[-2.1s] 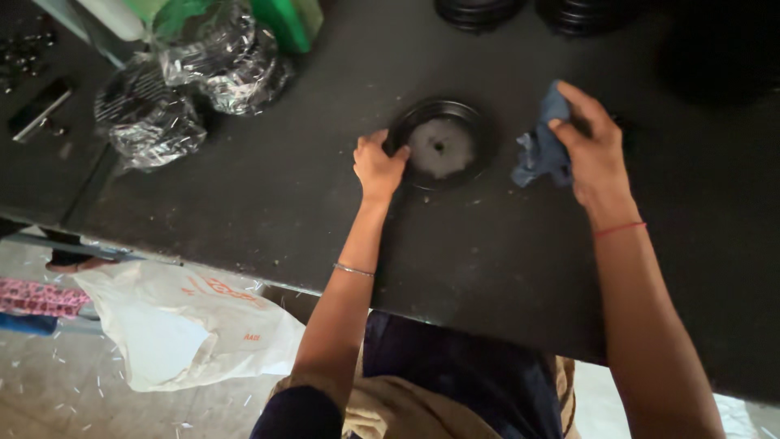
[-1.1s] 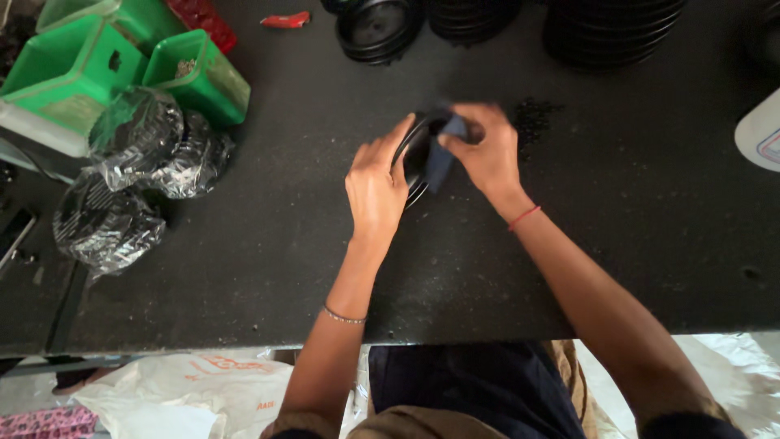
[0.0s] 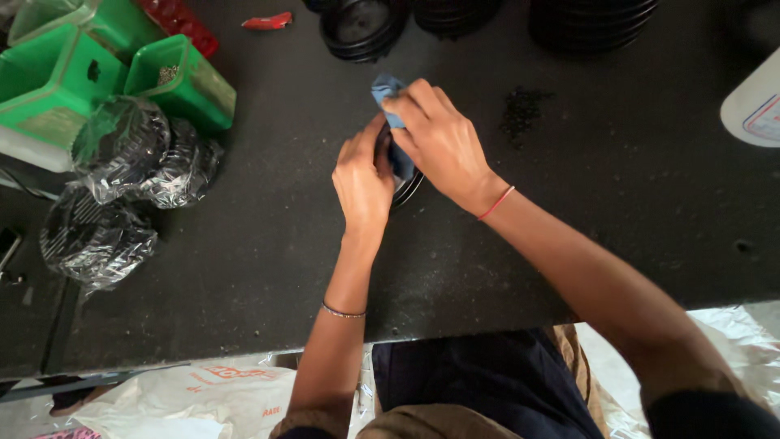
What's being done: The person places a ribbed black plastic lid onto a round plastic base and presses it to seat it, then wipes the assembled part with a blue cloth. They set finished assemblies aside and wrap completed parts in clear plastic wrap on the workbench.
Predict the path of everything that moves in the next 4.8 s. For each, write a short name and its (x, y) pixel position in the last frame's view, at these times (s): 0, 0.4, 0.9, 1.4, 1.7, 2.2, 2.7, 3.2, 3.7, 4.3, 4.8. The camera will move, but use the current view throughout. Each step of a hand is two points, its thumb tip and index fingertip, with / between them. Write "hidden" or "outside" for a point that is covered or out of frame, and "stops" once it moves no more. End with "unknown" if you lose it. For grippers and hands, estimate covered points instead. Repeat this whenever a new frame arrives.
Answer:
round black plastic dish with ribbed lid: (395, 167) (393, 163) (377, 171) (373, 175) (382, 176) (377, 183) (404, 191) (345, 140) (391, 161) (372, 127) (381, 140)
blue cloth: (392, 116) (416, 168) (410, 159) (398, 147) (417, 162) (407, 169) (510, 147) (624, 122) (679, 105) stops
left hand: (381, 140)/(383, 110) (386, 165)/(374, 128) (372, 163)/(358, 153) (369, 164)/(360, 152) (376, 172)/(363, 166) (369, 177)/(352, 170) (384, 200)/(376, 191) (328, 141)/(317, 142) (337, 146)/(355, 154) (335, 135)/(348, 115) (327, 140)/(349, 125)
right hand: (402, 130)/(395, 105) (427, 136)/(434, 125) (404, 138)/(413, 116) (393, 143)/(394, 121) (413, 142)/(420, 121) (407, 151)/(420, 131) (395, 199)/(383, 199) (603, 100)/(617, 72) (509, 118)/(512, 120) (509, 126)/(510, 121) (507, 128)/(511, 129)

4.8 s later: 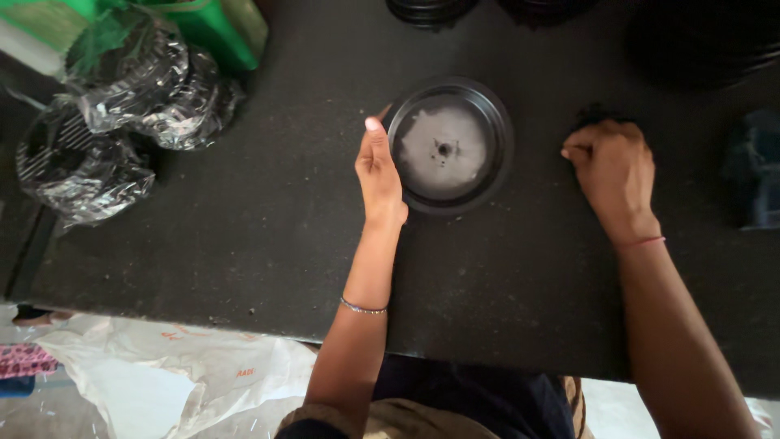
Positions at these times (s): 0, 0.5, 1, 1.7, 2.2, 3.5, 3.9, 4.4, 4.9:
round black plastic dish with ribbed lid: (446, 148) (440, 148) (442, 204) (438, 229) stops
blue cloth: (754, 168) (754, 168) (754, 168) (770, 118) (479, 134) (441, 159) (473, 126) (479, 145) (439, 153)
left hand: (371, 122)/(395, 107) (354, 126)/(380, 117) (384, 130)/(404, 138) (418, 149)/(413, 149) (453, 144)/(446, 132) (385, 124)/(404, 124) (365, 116)/(362, 102) (457, 147)/(459, 151) (412, 135)/(406, 136)
right hand: (568, 150)/(571, 152) (568, 155)/(575, 144) (602, 135)/(617, 122) outside (486, 112)/(481, 97) (481, 130)/(480, 133) (543, 89)/(520, 89) (514, 108)/(493, 106) (512, 105)/(523, 69)

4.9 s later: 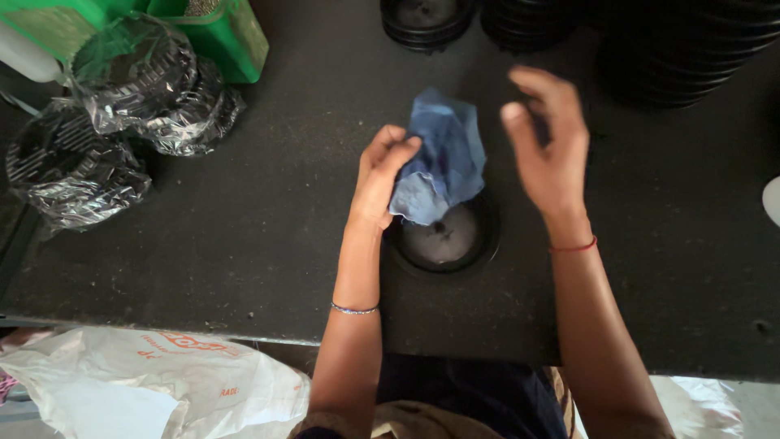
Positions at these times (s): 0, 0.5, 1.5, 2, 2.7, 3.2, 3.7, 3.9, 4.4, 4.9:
round black plastic dish with ribbed lid: (442, 229) (442, 229) (442, 229) (422, 179) (448, 176) (459, 187) (463, 195) (474, 182) (432, 198) (441, 198)
blue cloth: (439, 159) (466, 147) (536, 163) (463, 157) (483, 199) (489, 177) (482, 163) (493, 205) (458, 178) (459, 167)
left hand: (415, 141)/(408, 143) (411, 131)/(406, 117) (398, 202)/(388, 193) (400, 161)/(403, 124) (421, 159)/(431, 126) (432, 172)/(450, 131) (438, 169)/(464, 126) (445, 181)/(469, 140) (422, 173)/(421, 145) (425, 173)/(429, 156)
right hand: (509, 113)/(518, 82) (490, 125)/(496, 119) (537, 146)/(540, 120) (469, 146)/(474, 121) (489, 171)/(504, 155) (484, 160)/(503, 146) (482, 147)/(492, 123) (485, 175)/(498, 169) (457, 163)/(469, 146) (476, 168)/(465, 140)

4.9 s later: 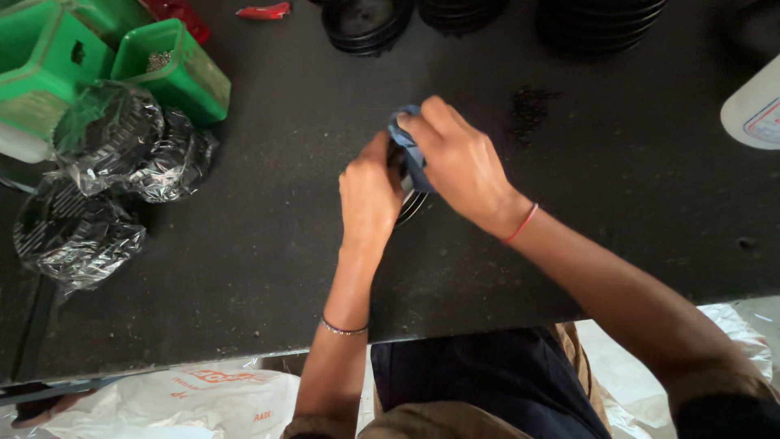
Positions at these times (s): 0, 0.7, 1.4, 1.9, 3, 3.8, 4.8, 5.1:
round black plastic dish with ribbed lid: (406, 180) (398, 195) (398, 193) (423, 157) (378, 135) (404, 117) (380, 157) (392, 156)
blue cloth: (409, 146) (388, 148) (407, 154) (423, 229) (693, 81) (700, 105) stops
left hand: (390, 162)/(391, 145) (386, 171)/(380, 144) (387, 166)/(376, 143) (399, 174)/(394, 152) (335, 139)/(342, 137) (410, 133)/(407, 112) (359, 145)/(336, 122) (366, 146)/(349, 123)
right hand: (432, 146)/(413, 121) (419, 159)/(402, 139) (417, 146)/(412, 122) (418, 198)/(404, 196) (657, 98)/(705, 59) (569, 91)/(567, 87) (576, 107)/(586, 97) (572, 80)/(575, 68)

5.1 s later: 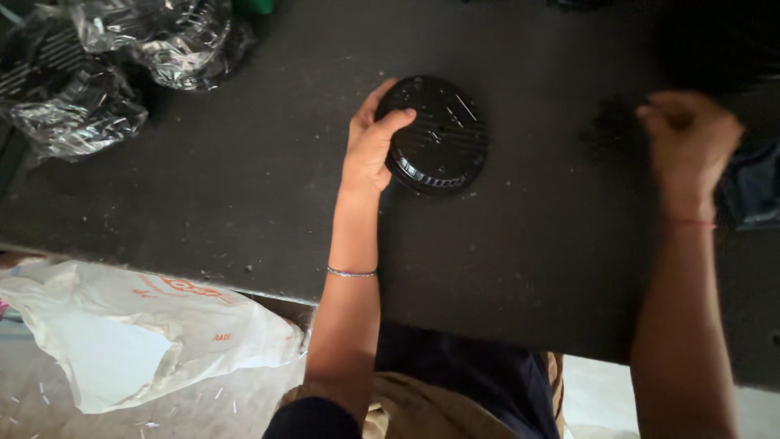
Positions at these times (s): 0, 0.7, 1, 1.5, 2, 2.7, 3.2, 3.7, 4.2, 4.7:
round black plastic dish with ribbed lid: (433, 134) (426, 135) (427, 136) (429, 134) (429, 132) (447, 150) outside outside outside outside
left hand: (410, 114)/(397, 80) (408, 116)/(398, 82) (406, 117)/(397, 81) (408, 117)/(397, 78) (410, 116)/(399, 75) (407, 100)/(414, 91) outside outside outside outside
right hand: (648, 116)/(657, 105) (445, 129)/(442, 119) (444, 132)/(442, 120) (457, 119)/(466, 63) (445, 138)/(440, 58) (509, 105)/(519, 80) (519, 112)/(511, 108) (520, 104)/(515, 98) stops

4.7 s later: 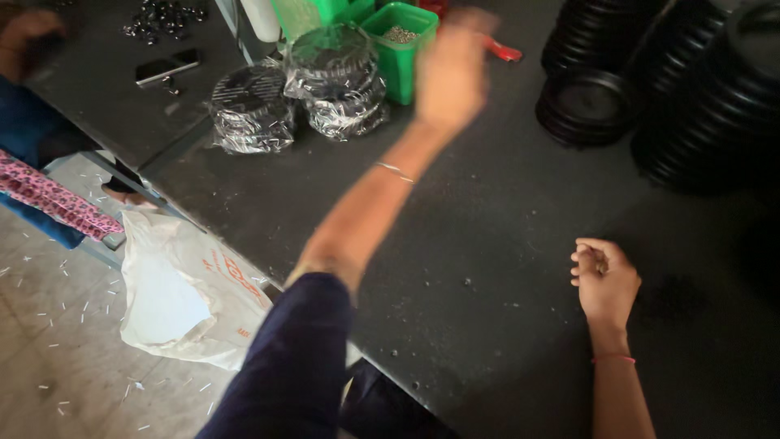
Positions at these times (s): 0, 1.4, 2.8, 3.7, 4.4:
black ribbed lids in clear plastic wrap: (329, 61) (388, 112) (508, 225) (506, 253) (507, 251)
left hand: (478, 56)/(490, 16) (355, 113)/(350, 97) (475, 245)/(470, 200) (502, 283)/(522, 228) (506, 271)/(512, 245)
right hand: (582, 249)/(579, 241) (568, 249)/(564, 242) (508, 273)/(577, 225) (516, 284)/(532, 236) (528, 278)/(542, 255)

